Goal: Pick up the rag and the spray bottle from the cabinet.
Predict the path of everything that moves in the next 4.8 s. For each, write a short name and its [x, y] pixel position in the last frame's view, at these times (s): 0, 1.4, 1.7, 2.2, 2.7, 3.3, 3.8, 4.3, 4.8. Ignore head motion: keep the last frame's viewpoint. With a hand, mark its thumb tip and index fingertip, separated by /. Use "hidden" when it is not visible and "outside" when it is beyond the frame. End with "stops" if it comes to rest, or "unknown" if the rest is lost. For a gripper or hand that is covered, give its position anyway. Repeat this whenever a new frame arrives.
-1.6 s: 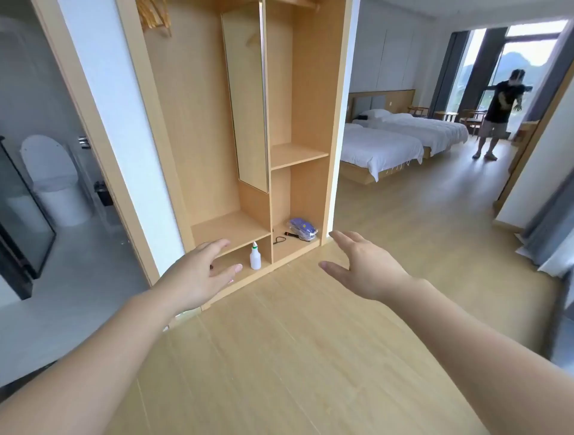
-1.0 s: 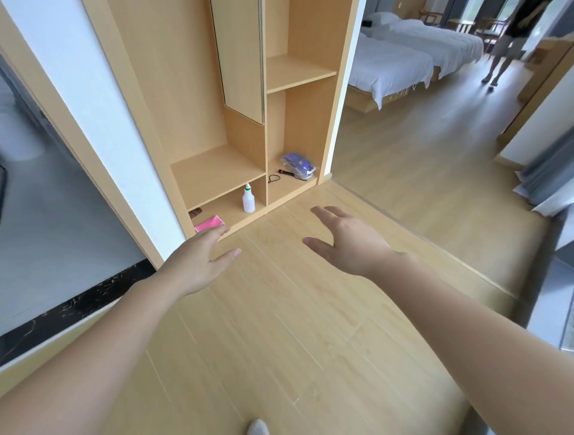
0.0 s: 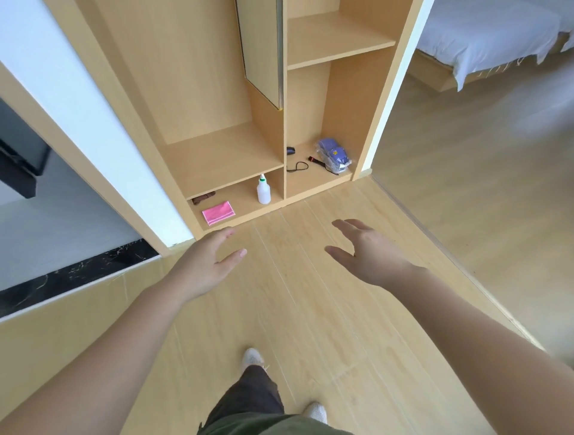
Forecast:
pink rag: [218, 213] [218, 213] [218, 213] [218, 213] [218, 213] [218, 213] [216, 212] [228, 221] [238, 213]
left hand: [242, 249]/[236, 226] [223, 139]/[213, 135] [192, 139]/[186, 137] [198, 145]/[196, 145] [227, 206]/[225, 207] [217, 221]/[216, 220] [217, 226]/[213, 217] [224, 222]/[219, 211] [236, 216]/[235, 211]
right hand: [328, 245]/[333, 218] [265, 112]/[258, 105] [236, 108]/[231, 103] [229, 121]/[225, 120] [236, 193]/[238, 196] [234, 217]/[232, 216] [226, 218]/[215, 215] [231, 216]/[228, 218] [245, 210]/[241, 212]

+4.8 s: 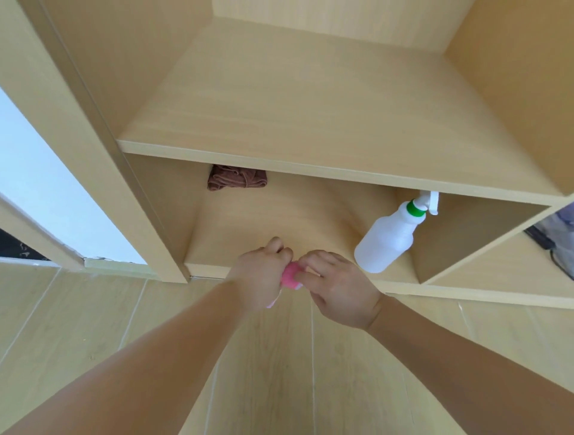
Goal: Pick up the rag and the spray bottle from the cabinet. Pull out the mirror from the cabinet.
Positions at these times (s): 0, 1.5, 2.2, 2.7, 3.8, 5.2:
white spray bottle with green collar: [391, 238] [414, 285] hidden hidden hidden hidden
left hand: [279, 280]/[286, 261] [419, 221]/[434, 178] unknown
right hand: [317, 279]/[299, 279] [450, 235]/[467, 255] unknown

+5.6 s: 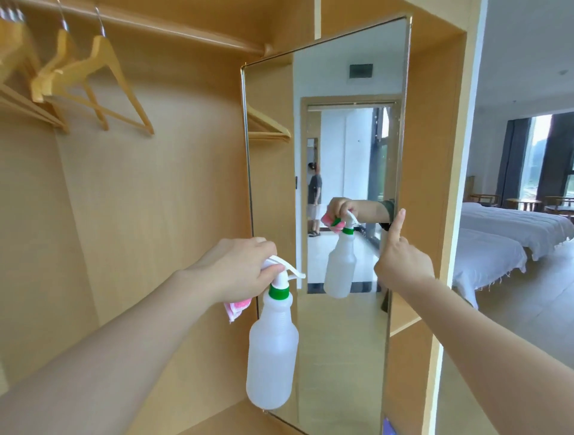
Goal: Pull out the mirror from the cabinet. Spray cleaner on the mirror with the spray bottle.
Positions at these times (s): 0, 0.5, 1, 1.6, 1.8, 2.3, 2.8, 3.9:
pink rag: [237, 308] [275, 297] [303, 290] [337, 289] [341, 292] [338, 275] [274, 279] [290, 287]
white spray bottle with green collar: [273, 345] [316, 324] [345, 318] [391, 325] [396, 328] [397, 311] [425, 237] [461, 278]
metal-framed rectangular mirror: [325, 229] [309, 233] [305, 248] stops
left hand: [282, 260]/[266, 265] [307, 250]/[293, 257] [334, 243]/[313, 251] [368, 244]/[351, 244] [370, 247]/[357, 248] [371, 235]/[358, 210] [295, 234]/[286, 226] [314, 251]/[300, 245]
right hand: [393, 258]/[406, 210] [384, 243]/[392, 202] [356, 254]/[339, 231] [350, 281]/[336, 268] [353, 284]/[336, 270] [360, 263]/[361, 261] [388, 155]/[414, 161] [425, 212]/[436, 210]

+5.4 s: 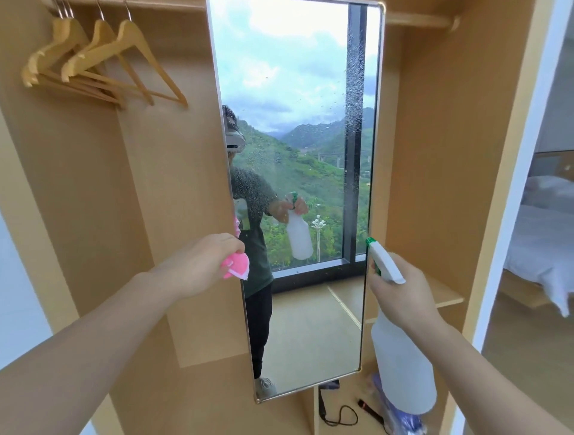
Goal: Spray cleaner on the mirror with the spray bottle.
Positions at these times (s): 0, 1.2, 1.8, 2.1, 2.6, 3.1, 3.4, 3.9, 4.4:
pink rag: [236, 265] [228, 282] [236, 288] [237, 291] [261, 300] [278, 295] [289, 317] [320, 316] [357, 285]
white spray bottle with green collar: [401, 345] [387, 417] outside outside outside outside [403, 425] [361, 358] [415, 305]
left hand: [229, 259]/[244, 250] [220, 272]/[236, 266] [228, 280]/[244, 275] [228, 287]/[244, 279] [253, 292]/[268, 286] [270, 287]/[287, 283] [300, 305]/[306, 300] [353, 304]/[343, 296] [375, 276]/[378, 256]
right hand: [381, 278]/[379, 279] [367, 349]/[357, 337] [342, 410]/[332, 405] [325, 428]/[321, 425] [377, 425]/[366, 415] [389, 427]/[378, 421] [374, 372]/[362, 361] [344, 339]/[351, 330] [407, 303]/[410, 280]

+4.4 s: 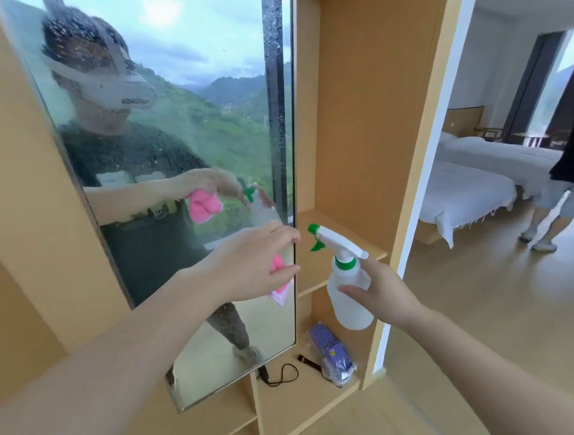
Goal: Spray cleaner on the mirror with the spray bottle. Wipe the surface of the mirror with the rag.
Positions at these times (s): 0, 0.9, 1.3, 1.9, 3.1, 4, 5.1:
pink rag: [280, 278] [288, 220] [293, 216] [279, 171] [163, 125] [166, 156] [176, 95]
white spray bottle with green collar: [349, 285] [330, 232] [331, 232] [329, 223] stops
left hand: [301, 264]/[304, 235] [294, 220]/[290, 208] [304, 212]/[294, 205] [286, 169]/[278, 137] [89, 81]/[95, 73] outside/[89, 15] [123, 66]/[101, 40]
right hand: [340, 285]/[342, 256] [322, 223]/[328, 215] [323, 227]/[330, 217] [308, 145]/[301, 134] outside [185, 56]/[156, 36] outside/[235, 50]

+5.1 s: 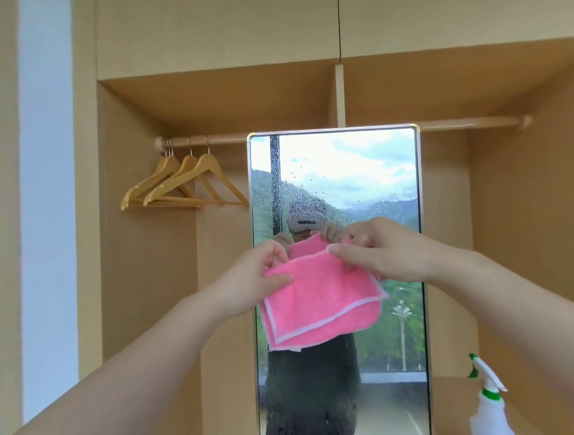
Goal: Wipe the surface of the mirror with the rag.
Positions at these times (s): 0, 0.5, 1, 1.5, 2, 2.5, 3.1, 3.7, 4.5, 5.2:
pink rag: [319, 298] [264, 212] [273, 196] [273, 195] [276, 188] [324, 179] [393, 188] [312, 233] [305, 255] [399, 271]
metal-framed rectangular mirror: [339, 318] [339, 318] [340, 275] [361, 278] [362, 278] [357, 283] [351, 291] [352, 299] [351, 298] [353, 292]
left hand: [296, 277]/[289, 266] [270, 171]/[265, 155] [248, 159]/[248, 149] [254, 240]/[252, 240] [248, 244]/[255, 236] [252, 259]/[256, 231] [243, 278]/[251, 237] [251, 303]/[252, 257] [253, 309]/[253, 263] [246, 325]/[252, 278]
right hand: [329, 256]/[360, 273] [295, 237]/[288, 205] [263, 197]/[269, 178] [256, 177]/[261, 157] [254, 178]/[262, 156] [309, 166]/[315, 145] [383, 174]/[398, 154] [294, 228]/[309, 204] [294, 253]/[298, 228] [386, 265]/[404, 242]

